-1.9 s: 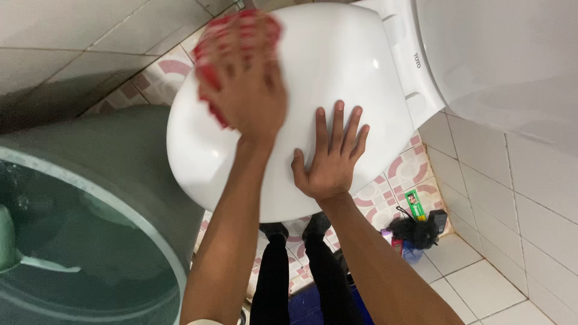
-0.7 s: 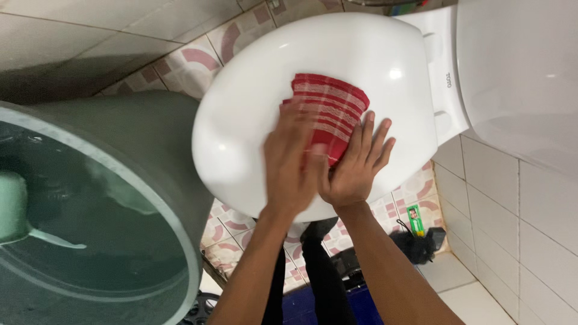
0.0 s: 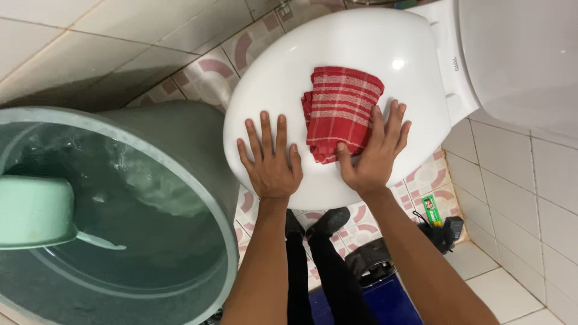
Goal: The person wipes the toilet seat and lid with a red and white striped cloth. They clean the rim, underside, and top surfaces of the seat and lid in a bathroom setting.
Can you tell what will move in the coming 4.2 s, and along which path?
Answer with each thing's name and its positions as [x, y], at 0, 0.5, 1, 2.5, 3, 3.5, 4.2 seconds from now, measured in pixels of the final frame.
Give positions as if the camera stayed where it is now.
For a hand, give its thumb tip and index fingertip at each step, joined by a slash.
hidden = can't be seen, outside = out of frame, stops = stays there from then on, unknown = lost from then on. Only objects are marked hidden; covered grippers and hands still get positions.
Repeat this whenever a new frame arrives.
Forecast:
red and white striped cloth: [342, 113] [342, 110] [411, 112] [432, 110] [322, 41] [415, 75] [345, 174]
right hand: [341, 139]/[378, 106] [298, 112]/[306, 66] [382, 101]/[425, 66] [403, 94]/[456, 79] [278, 61]/[289, 7] [377, 78]/[416, 43] [310, 182]/[332, 154]

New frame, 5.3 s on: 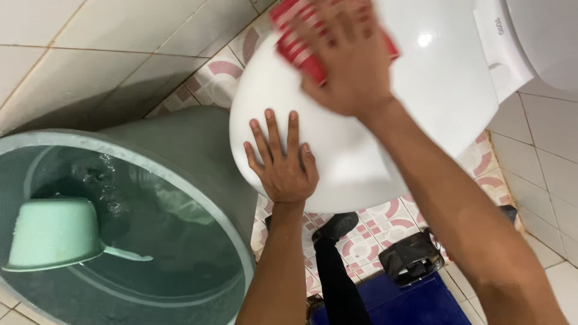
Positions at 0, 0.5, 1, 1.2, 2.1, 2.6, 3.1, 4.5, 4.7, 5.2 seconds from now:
red and white striped cloth: [332, 34] [339, 78] [377, 101] [394, 111] [332, 76] [364, 102] [354, 116] [376, 83] [440, 73] [393, 174]
right hand: [302, 72]/[298, 15] [302, 97]/[316, 47] unknown

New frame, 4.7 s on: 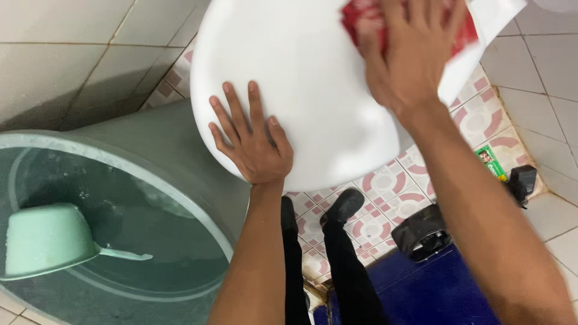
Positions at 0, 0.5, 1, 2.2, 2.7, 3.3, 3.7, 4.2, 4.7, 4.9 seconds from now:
red and white striped cloth: [408, 20] [372, 144] [424, 38] [285, 108] [220, 101] outside [208, 118] outside [212, 86] [231, 154]
left hand: [268, 117]/[250, 85] [268, 121]/[249, 89] [270, 121]/[250, 88] [327, 103]/[299, 66] [249, 65]/[215, 37] outside [235, 76]/[201, 55] outside [246, 77]/[204, 58] [249, 144]/[211, 134]
right hand: [364, 31]/outside [335, 161]/[357, 134] [370, 55]/[401, 9] [340, 85]/[355, 38] [345, 83]/[360, 35] [346, 80]/[361, 31] [345, 81]/[357, 30] [343, 82]/[366, 37] [342, 82]/[358, 30] [338, 87]/[354, 35]

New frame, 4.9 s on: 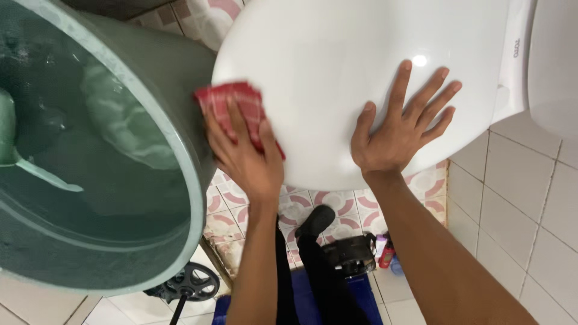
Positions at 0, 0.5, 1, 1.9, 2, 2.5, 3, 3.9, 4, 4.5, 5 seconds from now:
red and white striped cloth: [238, 122] [262, 27] [298, 87] [261, 119] [248, 105] outside outside [350, 114] [346, 113] [347, 106] [361, 122]
left hand: [266, 120]/[233, 94] outside [336, 93]/[331, 58] [304, 124]/[290, 93] [287, 110]/[272, 78] outside outside [331, 124]/[342, 92] [306, 96]/[309, 56] [300, 76]/[304, 37] [302, 84]/[301, 45]
right hand: [370, 106]/[406, 67] [374, 99]/[413, 61] [378, 100]/[416, 62] [378, 102]/[413, 64] [376, 101]/[412, 63] [378, 95]/[407, 62] [380, 93]/[413, 60] [362, 99]/[407, 64] [358, 97]/[402, 63] [365, 92]/[394, 60] [318, 114]/[353, 79]

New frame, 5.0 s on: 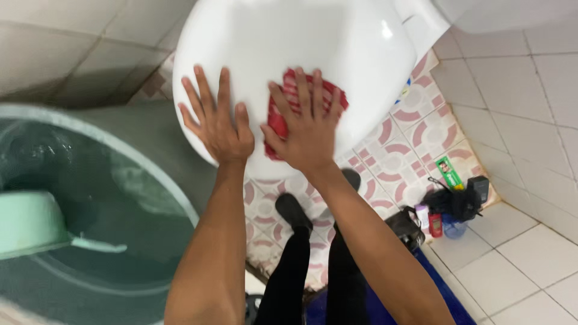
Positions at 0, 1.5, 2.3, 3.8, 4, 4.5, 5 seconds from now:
red and white striped cloth: [304, 115] [327, 24] [386, 93] [297, 11] [287, 20] [285, 1] [387, 5]
left hand: [236, 106]/[224, 76] [243, 96]/[228, 63] [241, 99]/[225, 63] [239, 94]/[226, 60] stops
right hand: [263, 123]/[276, 83] [283, 62]/[292, 8] [354, 116]/[380, 80] [282, 59]/[258, 13] [280, 71]/[251, 32] [224, 38]/outside [333, 16]/outside

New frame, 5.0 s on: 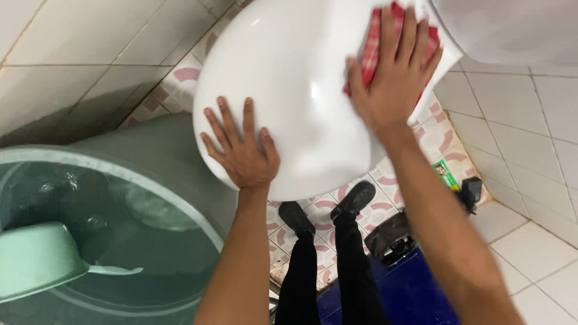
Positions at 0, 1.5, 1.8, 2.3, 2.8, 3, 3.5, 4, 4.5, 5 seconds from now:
red and white striped cloth: [396, 54] [404, 54] [360, 52] [371, 75] [325, 101] [292, 126] [294, 131] [287, 130] [217, 112] [228, 68]
left hand: [263, 128]/[248, 99] [260, 126]/[247, 99] [260, 127]/[246, 100] [260, 125]/[247, 97] [263, 125]/[247, 96] [273, 125]/[244, 96] [274, 127]/[241, 99] [313, 116]/[286, 95] [225, 80]/[188, 75] [255, 45]/[221, 18]
right hand: [348, 61]/[385, 15] [366, 62]/[388, 18] [310, 67]/[321, 22] [339, 97]/[357, 48] [295, 122]/[314, 78] [304, 131]/[312, 93] [327, 98]/[330, 63] [327, 102]/[329, 64] stops

